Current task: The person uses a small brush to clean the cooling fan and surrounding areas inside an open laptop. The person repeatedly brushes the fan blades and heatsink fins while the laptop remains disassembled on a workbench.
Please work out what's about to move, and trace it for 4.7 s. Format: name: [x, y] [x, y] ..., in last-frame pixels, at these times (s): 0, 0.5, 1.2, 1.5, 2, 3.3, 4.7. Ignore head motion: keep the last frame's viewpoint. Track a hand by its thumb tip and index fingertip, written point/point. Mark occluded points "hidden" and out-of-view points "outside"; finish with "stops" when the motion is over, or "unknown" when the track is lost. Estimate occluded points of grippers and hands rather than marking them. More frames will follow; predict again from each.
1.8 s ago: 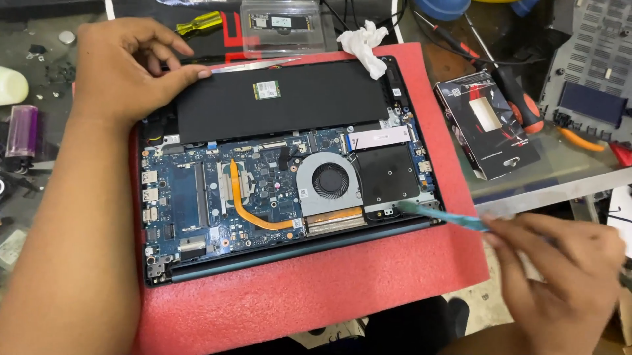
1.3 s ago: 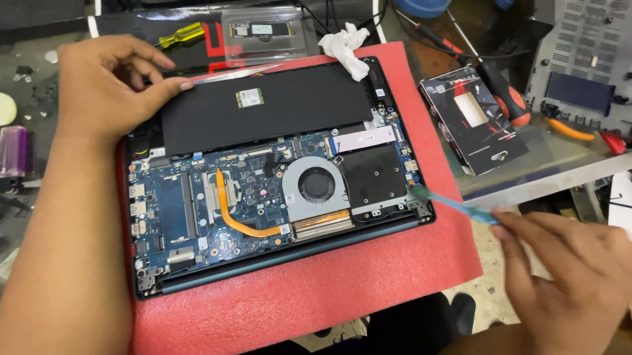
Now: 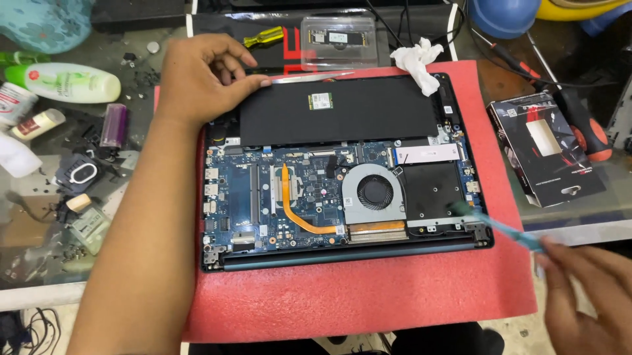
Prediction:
teal toothbrush: [517, 236] [489, 244] [527, 226] [516, 228] [536, 239] [505, 233] [493, 236]
left hand: [272, 79]/[253, 68] [269, 80]/[250, 68] [264, 77]/[254, 68] [262, 77]/[252, 65] [263, 80]/[253, 68] [267, 78]/[253, 66] [230, 35]/[256, 70]
right hand: [542, 251]/[550, 240] [525, 255]/[521, 247] [554, 236]/[564, 235] [552, 242]/[550, 235] [567, 253]/[574, 242] [546, 263]/[533, 229] [535, 261]/[520, 234]

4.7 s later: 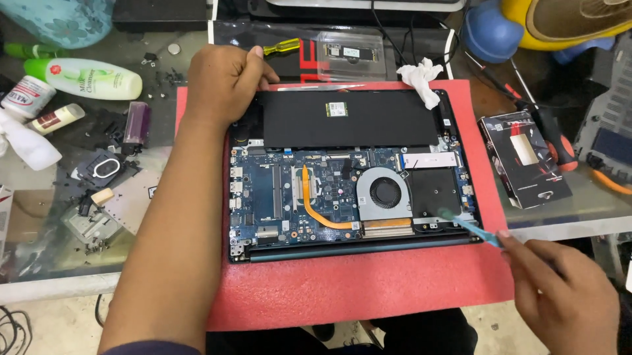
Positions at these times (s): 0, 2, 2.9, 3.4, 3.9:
teal toothbrush: [482, 234] [400, 138] [297, 137] [300, 140] [316, 143]
left hand: [258, 47]/[276, 79] [292, 74]/[275, 76] [294, 76]/[273, 79] [293, 77]/[272, 80] [292, 81]/[278, 76]
right hand: [517, 255]/[505, 232] [439, 148]/[417, 121] [324, 139]/[303, 128] [326, 137]/[308, 134] [336, 134]/[332, 141]

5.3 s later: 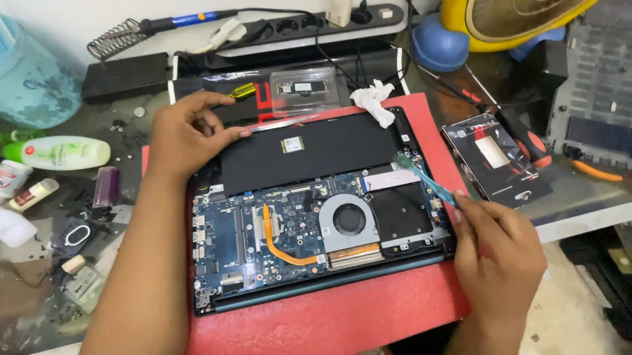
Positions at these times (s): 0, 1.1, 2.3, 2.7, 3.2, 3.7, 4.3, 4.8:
teal toothbrush: [441, 192] [435, 172] [445, 172] [440, 173] [409, 246] [432, 246] [318, 247] [318, 244]
right hand: [464, 207]/[460, 195] [473, 196]/[455, 178] [479, 189]/[462, 172] [476, 196]/[458, 174] [442, 281]/[431, 252] [451, 273]/[453, 253] [389, 275]/[334, 251] [364, 253]/[332, 240]

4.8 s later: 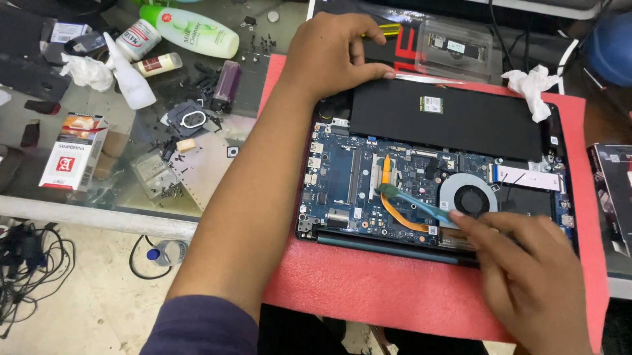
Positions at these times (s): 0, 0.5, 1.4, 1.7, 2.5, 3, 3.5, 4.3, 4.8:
teal toothbrush: [434, 213] [444, 229] [524, 230] [533, 235] [508, 228] [511, 227] [527, 227] [541, 246] [539, 239]
left hand: [391, 75]/[378, 45] [393, 74]/[378, 43] [391, 74]/[376, 42] [389, 74]/[377, 43] [390, 68]/[378, 44] [384, 48]/[377, 46] [383, 44]/[376, 46] [382, 48]/[378, 46] [383, 51]/[378, 45]
right hand: [485, 240]/[458, 215] [494, 254]/[467, 231] [584, 267]/[555, 239] [590, 272]/[564, 243] [564, 258]/[537, 233] [574, 257]/[541, 232] [586, 259]/[558, 230] [617, 287]/[574, 248] [611, 274]/[570, 241]

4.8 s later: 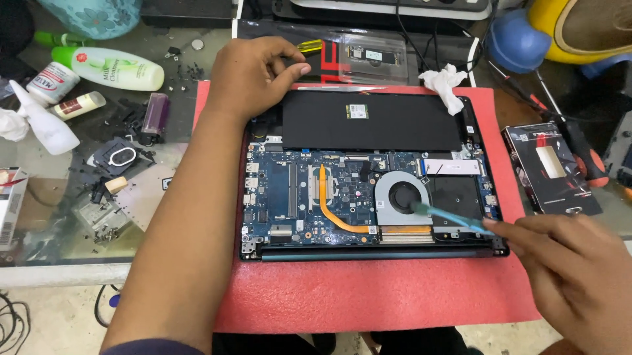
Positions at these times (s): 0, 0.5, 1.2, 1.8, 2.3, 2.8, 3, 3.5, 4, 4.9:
teal toothbrush: [468, 223] [466, 213] [460, 220] [471, 212] [473, 221] [473, 213] [469, 227] [457, 197] [455, 197] [449, 212]
right hand: [528, 245]/[492, 221] [520, 235]/[490, 211] [523, 238]/[483, 215] [540, 240]/[498, 213] [534, 240]/[498, 216] [537, 234]/[499, 212] [525, 244]/[493, 222] [509, 217]/[479, 196] [510, 215]/[475, 197] [499, 224]/[471, 213]

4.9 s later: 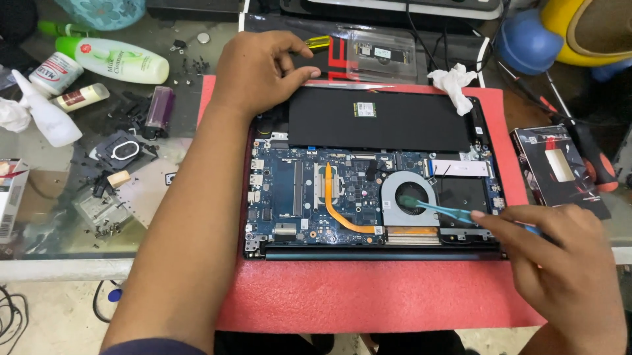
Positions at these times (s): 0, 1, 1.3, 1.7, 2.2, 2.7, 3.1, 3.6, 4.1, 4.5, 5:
teal toothbrush: [457, 214] [461, 198] [460, 202] [455, 209] [451, 202] [459, 193] [460, 190] [458, 200] [471, 191] [471, 197] [463, 210]
right hand: [508, 228]/[481, 215] [513, 220]/[482, 200] [509, 223]/[482, 203] [503, 226]/[475, 210] [480, 204]/[467, 190] [481, 191]/[477, 187] [481, 192]/[482, 184] [476, 201]/[480, 193] [485, 193]/[494, 186] [489, 199]/[498, 190] [483, 213]/[481, 203]

